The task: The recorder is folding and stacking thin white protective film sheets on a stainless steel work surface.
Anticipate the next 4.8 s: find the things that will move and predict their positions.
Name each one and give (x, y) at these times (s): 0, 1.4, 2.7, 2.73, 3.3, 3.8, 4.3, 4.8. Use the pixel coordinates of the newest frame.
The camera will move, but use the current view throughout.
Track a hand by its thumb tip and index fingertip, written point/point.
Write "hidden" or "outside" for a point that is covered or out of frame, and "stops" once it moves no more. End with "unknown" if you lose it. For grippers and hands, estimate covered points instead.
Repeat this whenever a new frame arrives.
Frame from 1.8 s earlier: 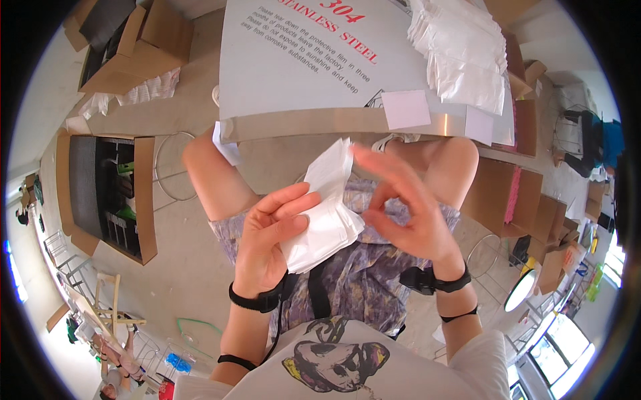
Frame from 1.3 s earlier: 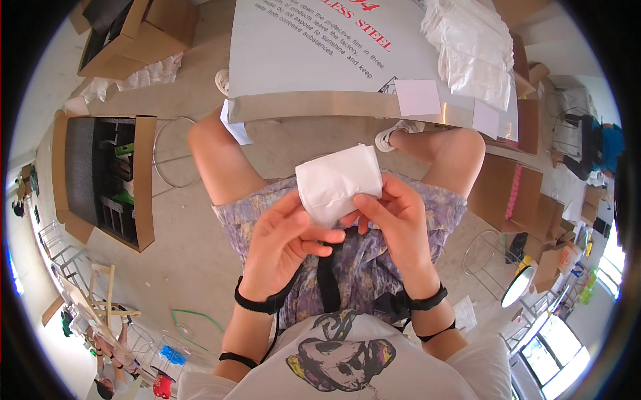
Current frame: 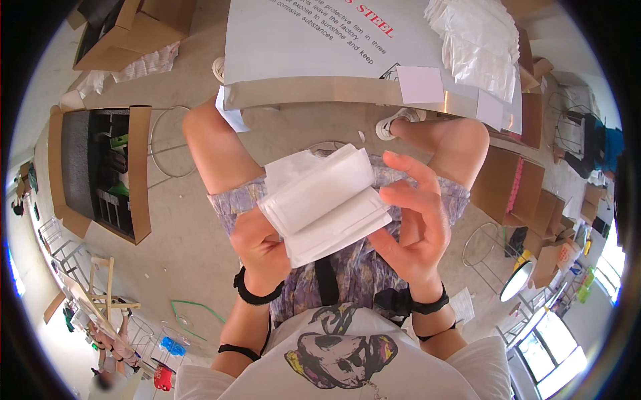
stack of white film sheets: (324, 203) (350, 182) (336, 184) (335, 186) (337, 202) (333, 198) stops
left hand: (307, 221)/(298, 208) (327, 219)/(335, 196) (326, 226)/(324, 212) (327, 226)/(324, 211) (295, 214)/(305, 209) (292, 210)/(306, 208) (290, 213)/(303, 207) (328, 225)/(324, 207)
right hand: (366, 225)/(385, 185) (356, 225)/(345, 204) (387, 227)/(417, 175) (384, 224)/(414, 173) (397, 264)/(406, 238) (386, 254)/(393, 235) (367, 251)/(382, 227) (374, 231)/(391, 193)

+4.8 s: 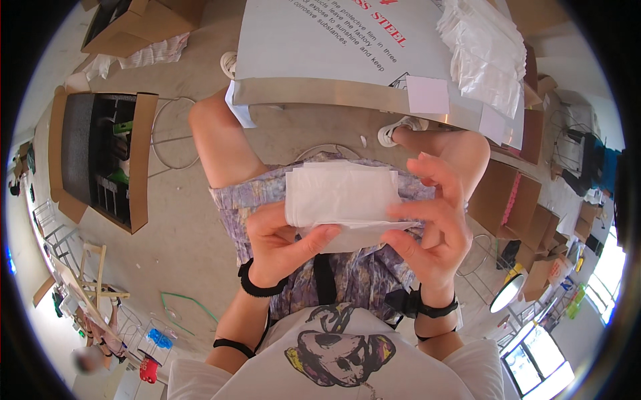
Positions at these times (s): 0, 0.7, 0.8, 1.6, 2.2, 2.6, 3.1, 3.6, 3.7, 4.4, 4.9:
stack of white film sheets: (343, 200) (342, 196) (343, 198) (345, 210) (342, 204) (345, 199) (345, 210) (352, 209) (353, 207) (354, 202) (348, 211)
left hand: (333, 229)/(330, 212) (327, 224)/(327, 209) (318, 222)/(318, 209) (305, 221)/(312, 211) (299, 219)/(309, 211) (328, 228)/(330, 214) (320, 228)/(324, 214) (341, 248)/(345, 234) (342, 246)/(346, 230) (337, 233)/(338, 221) (327, 233)/(329, 219)
right hand: (379, 238)/(397, 202) (380, 251)/(400, 209) (377, 258)/(393, 226) (386, 302)/(392, 251) (386, 255)/(397, 234) (380, 244)/(400, 188) (401, 281)/(392, 222) (390, 224)/(391, 185) (389, 230)/(392, 197) (401, 225)/(397, 176) (392, 285)/(390, 254)

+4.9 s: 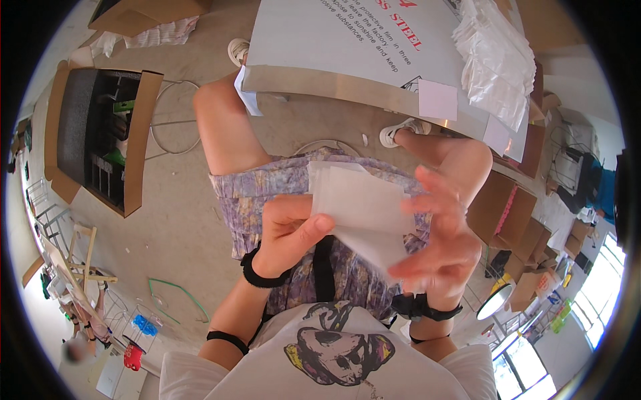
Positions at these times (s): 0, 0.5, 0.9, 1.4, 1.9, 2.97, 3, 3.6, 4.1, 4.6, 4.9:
stack of white film sheets: (361, 208) (361, 206) (363, 211) (362, 212) (364, 203) (367, 210) (368, 210) (363, 207) (364, 199) (367, 101) (398, 62)
left hand: (337, 229)/(340, 215) (345, 234)/(348, 222) (333, 221)/(340, 220) (335, 220)/(343, 216) (344, 231)/(348, 215) (342, 241)/(344, 226) (341, 243)/(343, 226) (330, 227)/(330, 213) (275, 192)/(334, 209) (311, 116)/(305, 83) (363, 91)/(354, 63)
right hand: (400, 285)/(401, 254) (399, 239)/(403, 209) (388, 282)/(392, 259) (386, 281)/(393, 257) (392, 255)/(403, 220) (389, 250)/(401, 198) (389, 253)/(400, 209) (437, 288)/(424, 196) (371, 277)/(385, 248) (428, 150)/(382, 134) (430, 122)/(373, 94)

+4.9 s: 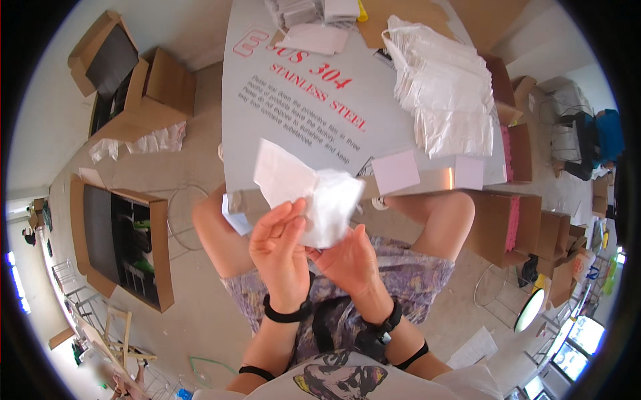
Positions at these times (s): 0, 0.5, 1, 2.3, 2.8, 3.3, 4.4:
stack of white film sheets: (312, 195) (346, 149) (391, 80) (299, 88) (293, 81) stops
single white film sheet: hidden hidden hidden hidden hidden (326, 76) (273, 256)
left hand: (296, 224)/(284, 204) (342, 170)/(334, 155) (312, 150)/(301, 124) (299, 100)/(314, 77) (335, 100)/(337, 84) (326, 85)/(323, 85) (287, 268)/(261, 245)
right hand: (358, 228)/(318, 208) (372, 172)/(348, 160) (390, 80)/(404, 73) (365, 161)/(365, 151) (373, 153)/(373, 146) (372, 153)/(371, 146) (302, 278)/(294, 263)

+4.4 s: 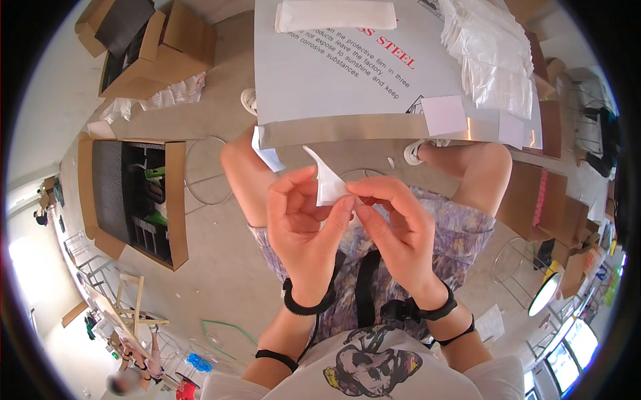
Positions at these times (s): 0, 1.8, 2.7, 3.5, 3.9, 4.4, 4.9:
single white film sheet: (329, 182) (306, 60) (340, 88) (343, 85) stops
left hand: (345, 200)/(312, 169) (209, 74)/(218, 52) (273, 95)/(266, 90) (387, 117)/(373, 80) (383, 119)/(374, 83) (349, 83)/(348, 75) (316, 111)/(315, 97)
right hand: (363, 213)/(357, 190) (397, 54)/(386, 50) (409, 94)/(409, 103) (413, 89)/(410, 94) (413, 96)/(413, 101) (427, 73)/(409, 66) (419, 72)/(400, 65)

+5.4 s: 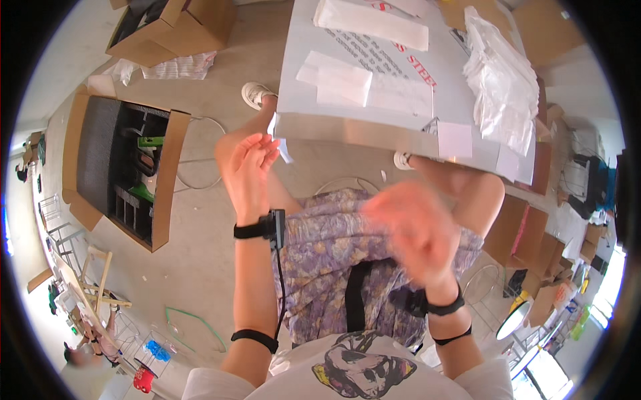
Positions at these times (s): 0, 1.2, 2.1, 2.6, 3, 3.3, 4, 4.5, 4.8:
single white film sheet: (369, 88) (369, 88) (366, 96) (360, 90) (375, 88) (378, 99) (399, 101) (410, 106) (414, 108)
left hand: (261, 149)/(259, 135) (267, 138)/(290, 133) (302, 77)/(291, 82) (300, 63)/(291, 69) (413, 99)/(407, 95) (362, 129)/(361, 118) (358, 123)/(364, 108) (362, 123)/(372, 110) (365, 123)/(375, 110)
right hand: (393, 233)/(385, 218) (376, 288)/(370, 284) (420, 190)/(417, 172) (402, 165)/(399, 143) (396, 98)/(405, 87) (436, 91)/(427, 84) (461, 101)/(450, 94) (474, 112)/(465, 106) (478, 117)/(470, 110)

